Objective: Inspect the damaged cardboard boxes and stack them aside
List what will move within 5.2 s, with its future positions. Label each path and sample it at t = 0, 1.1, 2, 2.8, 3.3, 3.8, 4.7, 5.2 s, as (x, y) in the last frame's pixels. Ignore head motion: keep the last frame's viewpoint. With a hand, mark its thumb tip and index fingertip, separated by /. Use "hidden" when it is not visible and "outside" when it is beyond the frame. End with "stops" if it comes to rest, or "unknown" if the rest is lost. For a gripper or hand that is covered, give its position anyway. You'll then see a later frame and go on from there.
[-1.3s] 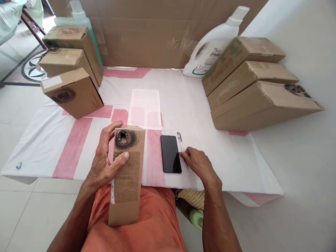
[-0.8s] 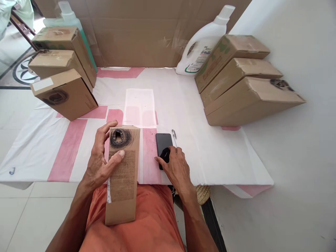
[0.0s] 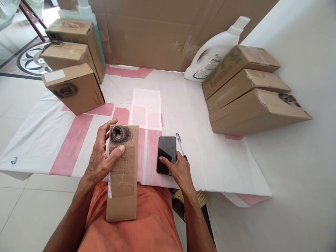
black smartphone: (166, 155) (169, 171) (145, 173) (156, 168) (153, 181) (151, 180) (157, 190) (220, 157)
long narrow cardboard box with scorched hole: (123, 172) (124, 174) (118, 177) (116, 176) (116, 181) (114, 179) (116, 181) (121, 172)
left hand: (125, 145)/(116, 121) (127, 145)/(119, 122) (123, 145)/(117, 123) (119, 147)/(112, 126) (122, 152)/(115, 129) (121, 150)/(114, 127) (124, 152)/(118, 127) (119, 141)/(112, 123)
right hand: (161, 156)/(168, 156) (168, 166)/(161, 153) (143, 163)/(138, 153) (151, 159)/(149, 150) (150, 170)/(145, 159) (149, 167)/(144, 162) (145, 184)/(134, 182) (244, 146)/(224, 147)

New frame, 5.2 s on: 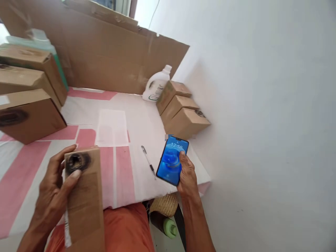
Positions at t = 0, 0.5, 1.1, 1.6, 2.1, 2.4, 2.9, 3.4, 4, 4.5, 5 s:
black smartphone: (172, 161) (203, 146) (144, 167) (135, 168) stops
long narrow cardboard box with scorched hole: (85, 200) (92, 189) (98, 200) (100, 186) (167, 164) (236, 155) (197, 137) (189, 140) (180, 142) stops
flat square cardboard box with dark ring and white label: (32, 117) (32, 117) (32, 117) (32, 117) (32, 117) (32, 117) (32, 117) (32, 117) (87, 157) (105, 173) (87, 220)
left hand: (82, 165)/(74, 147) (89, 158)/(85, 141) (100, 158)/(92, 143) (101, 153)/(93, 144) (169, 173)/(179, 151) (215, 153)/(228, 146) (186, 142)/(181, 138) outside (62, 155)/(72, 151) (80, 165)/(86, 149) (89, 164)/(95, 164)
right hand: (180, 150)/(173, 153) (208, 139)/(205, 143) (144, 155)/(145, 164) (131, 167)/(132, 157) (136, 190)/(149, 165) (195, 158)/(205, 156) unknown

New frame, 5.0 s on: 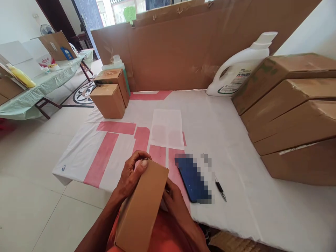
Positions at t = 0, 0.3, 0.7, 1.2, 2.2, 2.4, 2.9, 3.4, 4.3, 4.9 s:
flat square cardboard box with dark ring and white label: (141, 206) (147, 191) (162, 190) (166, 192) (164, 189) (164, 190) (158, 188) (149, 199) (157, 190) (161, 197)
left hand: (146, 159)/(149, 160) (151, 155)/(148, 157) (133, 146)/(135, 148) (151, 159)/(152, 155) (158, 164)/(160, 160) (157, 161)/(160, 164) (138, 150)/(148, 148) (149, 153)/(158, 162) (153, 164)/(153, 156) (148, 167)/(152, 160)
right hand: (156, 179)/(151, 177) (166, 183)/(168, 165) (178, 178)/(176, 166) (182, 184)/(182, 169) (215, 186)/(223, 189) (204, 180)/(205, 178) (182, 173)/(171, 172) (165, 184)/(162, 181) (181, 187)/(178, 173) (179, 184)/(184, 173)

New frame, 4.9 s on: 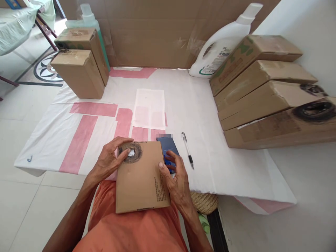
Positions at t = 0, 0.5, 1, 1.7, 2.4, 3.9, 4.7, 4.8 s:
black and clear pen: (187, 150) (187, 150) (187, 150) (189, 149) (174, 167) (182, 170) (171, 169) (170, 168)
flat square cardboard box with dark ring and white label: (142, 176) (146, 184) (142, 180) (144, 181) (141, 182) (143, 178) stops
left hand: (130, 149)/(134, 142) (139, 157)/(142, 142) (127, 152)/(125, 143) (129, 150)/(130, 142) (127, 148)/(136, 143) stops
right hand: (160, 161)/(164, 150) (146, 154)/(147, 144) (182, 147)/(184, 144) (188, 155)/(193, 161) (152, 157)/(148, 154) (159, 159)/(157, 159) (149, 161)/(147, 165) (147, 161)/(146, 163)

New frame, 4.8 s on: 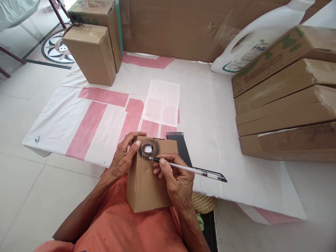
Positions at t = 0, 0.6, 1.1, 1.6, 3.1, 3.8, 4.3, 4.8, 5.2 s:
black and clear pen: (189, 169) (192, 155) (205, 140) (187, 139) (191, 137) stops
black smartphone: (180, 148) (180, 148) (180, 148) (180, 148) (180, 160) (174, 175) (164, 177) (169, 184) (174, 182)
flat square cardboard box with dark ring and white label: (152, 174) (150, 175) (141, 166) (144, 166) (145, 165) (144, 167) (144, 167) stops
left hand: (140, 139)/(145, 136) (141, 140)/(146, 136) (124, 134)/(126, 131) (129, 135)/(131, 131) (126, 136)/(127, 133) (132, 137)/(133, 134) stops
right hand: (160, 157)/(157, 160) (168, 140)/(165, 140) (191, 139)/(198, 151) (188, 139)/(188, 145) (178, 156)/(185, 161) (178, 172)/(172, 157) (166, 170)/(165, 167) (174, 172)/(169, 167) (178, 170)/(172, 164)

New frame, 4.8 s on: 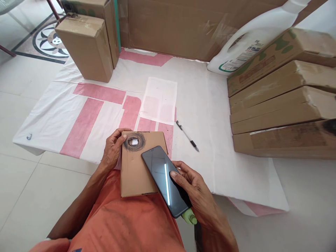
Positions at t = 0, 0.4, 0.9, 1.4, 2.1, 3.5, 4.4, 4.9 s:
black smartphone: (166, 181) (170, 178) (162, 169) (160, 162) (177, 177) (206, 161) (183, 146) (188, 147)
flat square cardboard box with dark ring and white label: (142, 164) (143, 164) (142, 164) (143, 167) (144, 164) (139, 155) (140, 157) (136, 158)
left hand: (128, 134)/(130, 131) (128, 134)/(130, 132) (130, 134)/(132, 131) (131, 136)/(134, 132) (129, 133)/(132, 130) (124, 124)/(126, 121) (124, 128)/(126, 124) (120, 134)/(114, 128)
right hand: (170, 169)/(165, 165) (174, 167)/(169, 161) (165, 160)/(162, 159) (165, 156)/(162, 153) (180, 171)/(174, 155) (208, 151)/(203, 152) (185, 142)/(185, 139) (159, 149)/(158, 144)

